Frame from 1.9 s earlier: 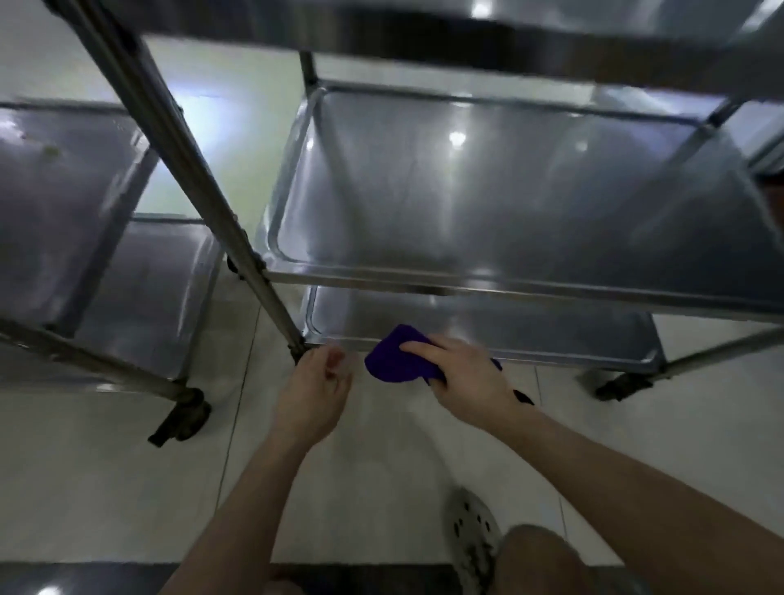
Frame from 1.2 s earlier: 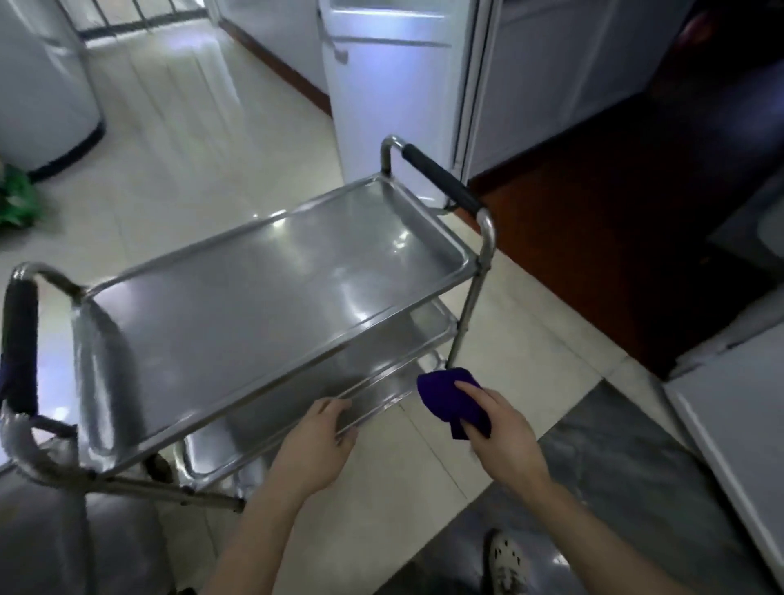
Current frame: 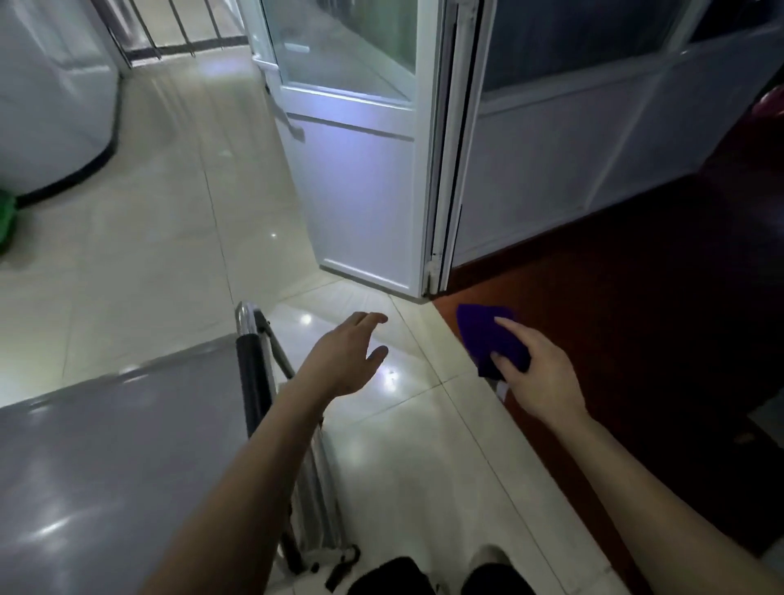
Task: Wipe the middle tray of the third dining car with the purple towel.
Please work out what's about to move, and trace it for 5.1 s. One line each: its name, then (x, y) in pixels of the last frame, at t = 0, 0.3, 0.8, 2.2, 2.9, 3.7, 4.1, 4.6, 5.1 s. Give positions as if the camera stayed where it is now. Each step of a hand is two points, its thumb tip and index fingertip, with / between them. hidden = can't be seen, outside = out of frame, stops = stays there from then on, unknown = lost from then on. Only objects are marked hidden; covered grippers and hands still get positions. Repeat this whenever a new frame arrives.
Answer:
purple towel: (491, 339) (417, 241) (248, 205) (107, 303) (206, 364) (263, 439) (262, 446) (298, 496) (282, 447)
left hand: (385, 345)/(385, 315) (336, 269)/(328, 251) (226, 216)/(222, 218) (124, 305)/(114, 308) (225, 367)/(233, 370) (300, 407)/(308, 400) (307, 423)/(306, 417) (310, 423)/(313, 417) (305, 419)/(301, 409)
right hand: (494, 358)/(498, 319) (423, 253)/(419, 227) (265, 210)/(243, 194) (102, 291)/(88, 307) (179, 373)/(177, 379) (260, 435)/(255, 455) (279, 428)/(280, 456) (318, 473)/(315, 504) (296, 430)/(299, 450)

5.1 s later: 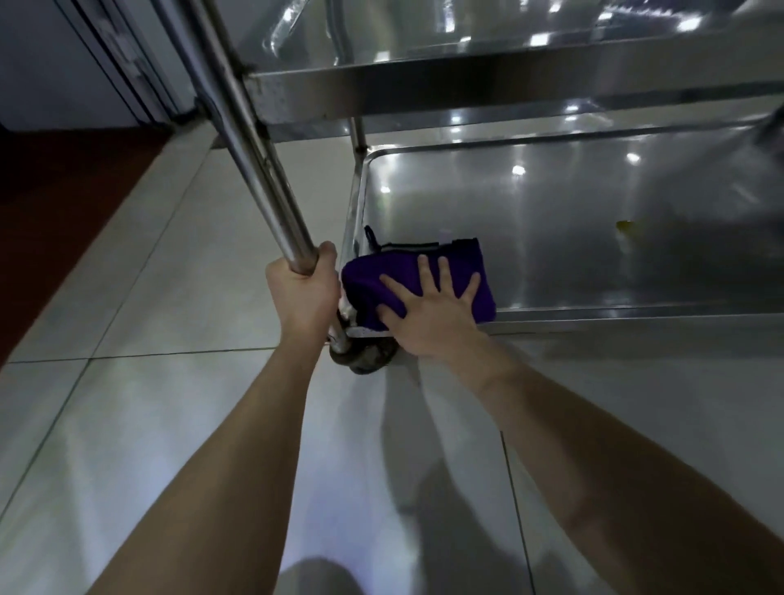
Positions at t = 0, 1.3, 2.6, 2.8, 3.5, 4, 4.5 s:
purple towel: (419, 286) (429, 307) (577, 245) (571, 245) (647, 211) (567, 239) (610, 248)
left hand: (327, 250)/(326, 275) (309, 265)/(307, 293) (468, 301)/(439, 302) (488, 259)/(470, 244) (494, 267)/(461, 243) (500, 266)/(466, 244) (500, 278)/(472, 264)
right hand: (379, 307)/(386, 272) (392, 339)/(397, 290) (530, 255)/(546, 223) (526, 257)/(540, 225) (602, 222)/(614, 194) (539, 255)/(537, 223) (575, 267)/(577, 233)

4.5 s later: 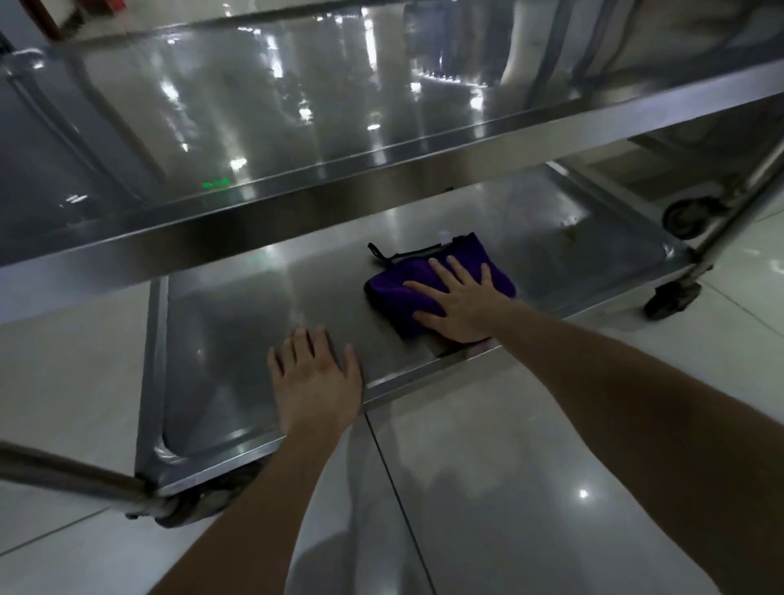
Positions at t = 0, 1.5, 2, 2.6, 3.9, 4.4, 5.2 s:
purple towel: (439, 287) (528, 212) (481, 254) (557, 256) (490, 275) (524, 302) hidden
left hand: (346, 349)/(319, 338) (407, 313)/(371, 309) (398, 312)/(372, 309) (442, 299)/(413, 290) (438, 296)/(408, 278) (442, 316)/(434, 306) unknown
right hand: (414, 314)/(410, 278) (490, 225)/(498, 200) (466, 275)/(451, 249) (533, 273)/(522, 247) (478, 290)/(456, 273) (513, 301)/(502, 318) unknown

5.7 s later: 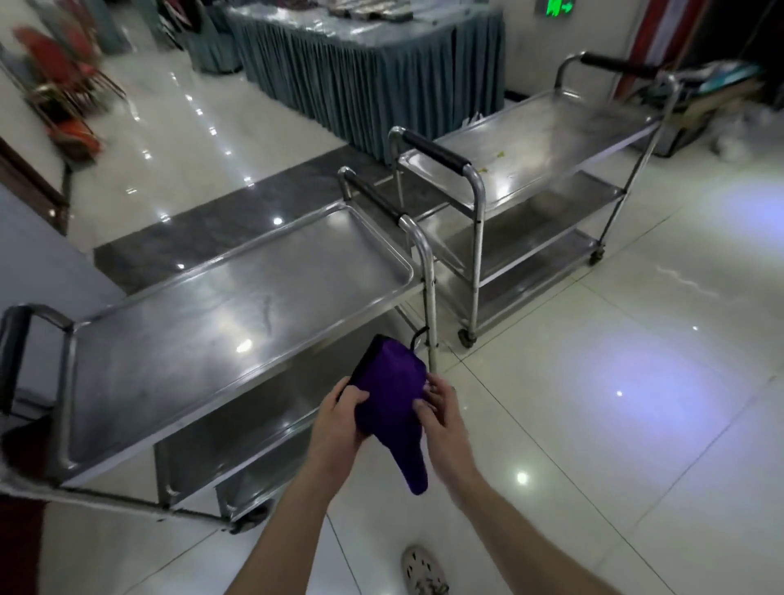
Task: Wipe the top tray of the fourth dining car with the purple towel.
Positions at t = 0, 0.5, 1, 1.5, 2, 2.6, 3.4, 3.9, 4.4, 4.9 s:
purple towel: (392, 399) (511, 366) (657, 278) (647, 193) (606, 128) (571, 134) (544, 116) (523, 116) (541, 114) (517, 140)
left hand: (366, 398)/(377, 388) (442, 389)/(430, 370) (642, 239)/(644, 228) (603, 125)/(609, 128) (564, 75)/(576, 73) (518, 118)/(518, 109) (511, 146)/(511, 145) (489, 97)/(480, 116) (519, 118)/(521, 109) (511, 139)/(492, 149)
right hand: (417, 399)/(424, 378) (569, 350)/(561, 339) (679, 241)/(684, 210) (681, 192)/(681, 193) (667, 124)/(659, 125) (613, 98)/(607, 99) (553, 54)/(548, 61) (540, 70)/(539, 77) (536, 94)/(530, 95) (532, 125)/(533, 123)

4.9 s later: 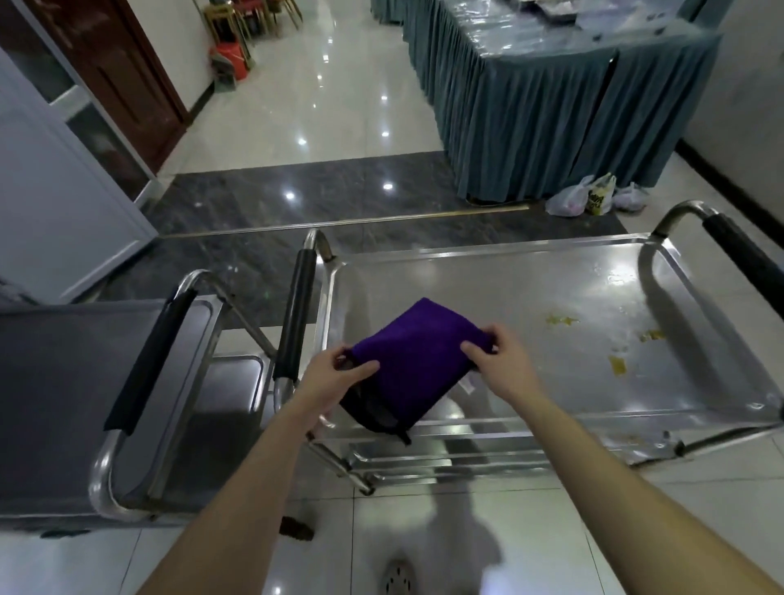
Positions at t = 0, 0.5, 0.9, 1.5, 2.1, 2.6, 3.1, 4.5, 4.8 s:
purple towel: (413, 364) (414, 394) (399, 337) (363, 304) (448, 377) (395, 266) (360, 349) (653, 366) (636, 306)
left hand: (382, 370)/(368, 356) (324, 298)/(297, 273) (312, 299)/(297, 269) (312, 297)/(297, 267) (313, 310)/(302, 263) (312, 302)/(303, 256) (319, 293)/(309, 247) (504, 402)/(498, 323) (509, 395)/(507, 317)
right hand: (463, 347)/(470, 341) (373, 399)/(400, 363) (363, 341)/(388, 314) (328, 318)/(344, 293) (415, 380)/(434, 350) (365, 271)/(384, 252) (329, 361)/(341, 333) (620, 366)/(631, 339) (599, 298)/(623, 283)

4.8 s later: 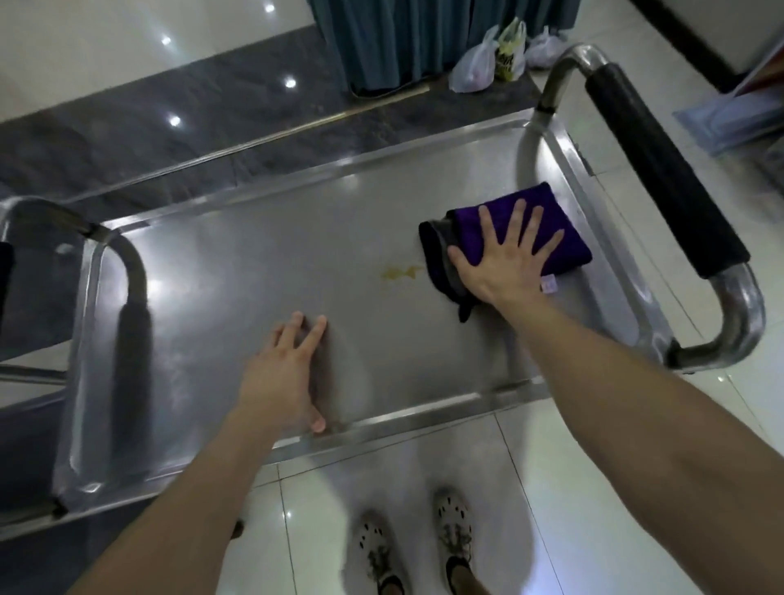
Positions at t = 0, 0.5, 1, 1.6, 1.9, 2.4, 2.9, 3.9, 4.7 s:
purple towel: (503, 245) (414, 342) (461, 278) (386, 181) (378, 198) (536, 247) (425, 330) (373, 230) (302, 328)
left hand: (330, 429)/(323, 309) (330, 423)/(311, 312) (319, 337)/(312, 238) (325, 316)/(320, 217) (327, 319)/(317, 222) (318, 341)/(313, 244) (322, 338)/(312, 240) (248, 333)/(240, 241) (234, 344)/(225, 250)
right hand: (453, 246)/(489, 212) (383, 371)/(382, 318) (421, 298)/(434, 249) (346, 199)/(361, 163) (349, 218)/(350, 181) (494, 260)/(514, 219) (390, 360)/(393, 305) (331, 213)/(378, 194) (262, 342)/(271, 289)

